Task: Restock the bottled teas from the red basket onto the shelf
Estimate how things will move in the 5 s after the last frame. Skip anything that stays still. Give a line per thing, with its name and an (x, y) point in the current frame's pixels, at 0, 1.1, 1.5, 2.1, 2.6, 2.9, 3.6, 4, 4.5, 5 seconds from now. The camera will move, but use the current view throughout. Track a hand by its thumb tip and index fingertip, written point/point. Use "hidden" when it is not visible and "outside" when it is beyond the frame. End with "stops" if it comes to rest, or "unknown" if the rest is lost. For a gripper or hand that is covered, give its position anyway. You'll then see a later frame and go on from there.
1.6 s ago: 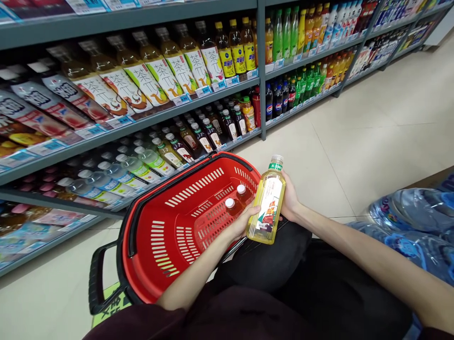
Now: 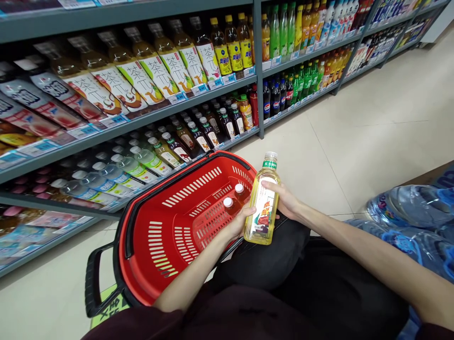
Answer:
yellow tea bottle with red sailboat label: (262, 201) (263, 201) (263, 200) (277, 211) (280, 213) (279, 213) (278, 213) (272, 210) (269, 239) (262, 234)
left hand: (257, 208)/(270, 196) (257, 205)/(272, 199) (257, 205)/(269, 197) (261, 219)/(265, 196) (266, 220)/(268, 198) (266, 217)/(268, 199) (266, 216)/(267, 198) (265, 226)/(262, 195) (256, 232)/(288, 233) (254, 218)/(280, 217)
right hand: (261, 182)/(259, 181) (263, 178)/(260, 185) (263, 179)/(260, 184) (277, 174)/(273, 176) (283, 176)/(280, 175) (282, 176)/(281, 176) (282, 176)/(280, 175) (283, 170)/(276, 171) (273, 174)/(269, 174) (265, 175)/(271, 182)

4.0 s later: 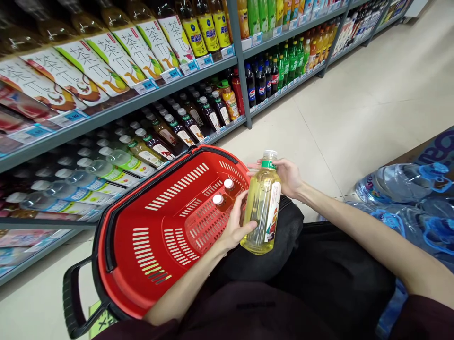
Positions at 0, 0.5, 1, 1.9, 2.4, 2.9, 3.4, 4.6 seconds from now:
yellow tea bottle with red sailboat label: (262, 205) (261, 234) (253, 231) (253, 229) (253, 229) (254, 230) (271, 235) (250, 222)
left hand: (256, 222)/(251, 190) (247, 230)/(281, 225) (244, 214)/(271, 210) (244, 212)/(274, 211) (241, 212)/(272, 213) (242, 211)/(274, 214) (256, 227)/(287, 227) (239, 227)/(243, 193)
right hand: (271, 161)/(264, 163) (259, 167)/(256, 167) (251, 168)/(258, 175) (253, 169)/(260, 175) (253, 170)/(260, 175) (252, 169)/(260, 175) (252, 167)/(262, 172) (241, 186)/(233, 187)

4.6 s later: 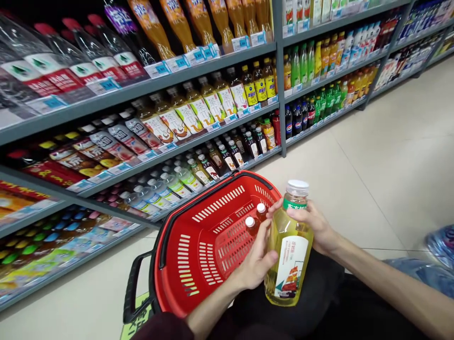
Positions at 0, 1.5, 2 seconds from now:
yellow tea bottle with red sailboat label: (289, 247) (307, 261) (265, 209)
left hand: (278, 250)/(282, 217) (317, 197)/(301, 205) (277, 180)/(265, 185)
right hand: (285, 211)/(276, 210) (306, 230)/(284, 223) (291, 209)/(276, 200)

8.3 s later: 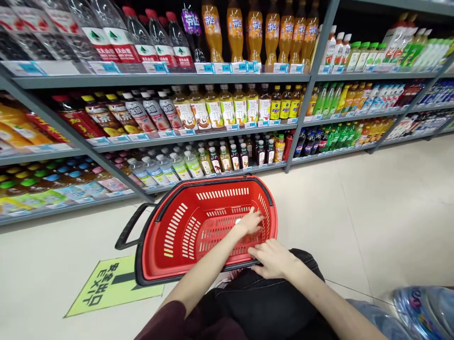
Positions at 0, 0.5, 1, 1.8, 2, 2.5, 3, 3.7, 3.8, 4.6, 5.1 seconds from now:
amber tea bottle with green leaf label: (253, 228) (252, 230) (252, 226) (255, 207) (261, 207) (259, 237) (270, 235) (272, 234) (272, 234) (271, 233) (268, 237)
left hand: (260, 228)/(263, 220) (255, 226)/(260, 220) (259, 222)/(260, 218) (258, 189)/(255, 189) (260, 184)/(258, 182) (254, 190)/(252, 188) (257, 202)/(273, 205) (268, 220)/(274, 207) unknown
right hand: (253, 270)/(253, 257) (253, 270)/(255, 259) (250, 265)/(254, 257) (257, 234)/(270, 216) (256, 245)/(263, 211) (257, 253)/(250, 242) (273, 226)/(259, 233) (281, 218)/(262, 219) (282, 217)/(262, 219) (280, 216)/(261, 219) (269, 222)/(260, 222)

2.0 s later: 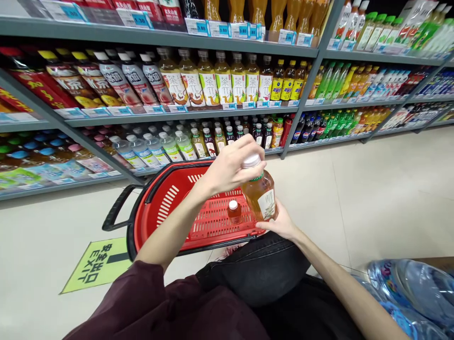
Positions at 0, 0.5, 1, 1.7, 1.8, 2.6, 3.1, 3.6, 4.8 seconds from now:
amber tea bottle with green leaf label: (259, 191) (255, 219) (266, 218) (268, 216) (268, 217) (267, 216) (264, 219) (259, 225) (255, 227)
left hand: (266, 164)/(262, 162) (254, 173)/(252, 171) (256, 185)/(272, 189) (267, 202)/(273, 190) unknown
right hand: (255, 226)/(262, 194) (257, 233)/(248, 223) (272, 208)/(257, 215) (280, 200)/(260, 202) (281, 200)/(260, 202) (280, 199)/(259, 202) (269, 204)/(259, 204) (267, 205)/(256, 205) (268, 205)/(262, 210)

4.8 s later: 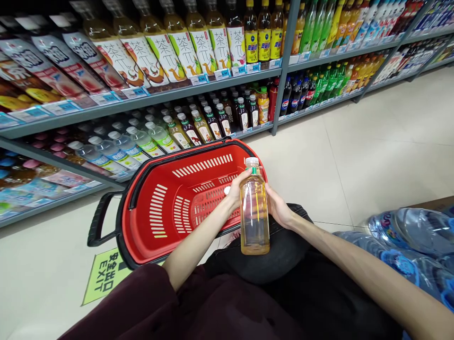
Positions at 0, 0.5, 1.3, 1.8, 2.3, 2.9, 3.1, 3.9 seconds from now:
left hand: (252, 168)/(259, 171) (244, 173)/(257, 170) (245, 167)/(259, 164) (244, 171)/(257, 164) (243, 173)/(254, 168) stops
right hand: (262, 184)/(257, 191) (256, 191)/(263, 197) (252, 203)/(255, 191) (253, 198)/(256, 192) (255, 192)/(257, 195) (258, 190)/(259, 195) stops

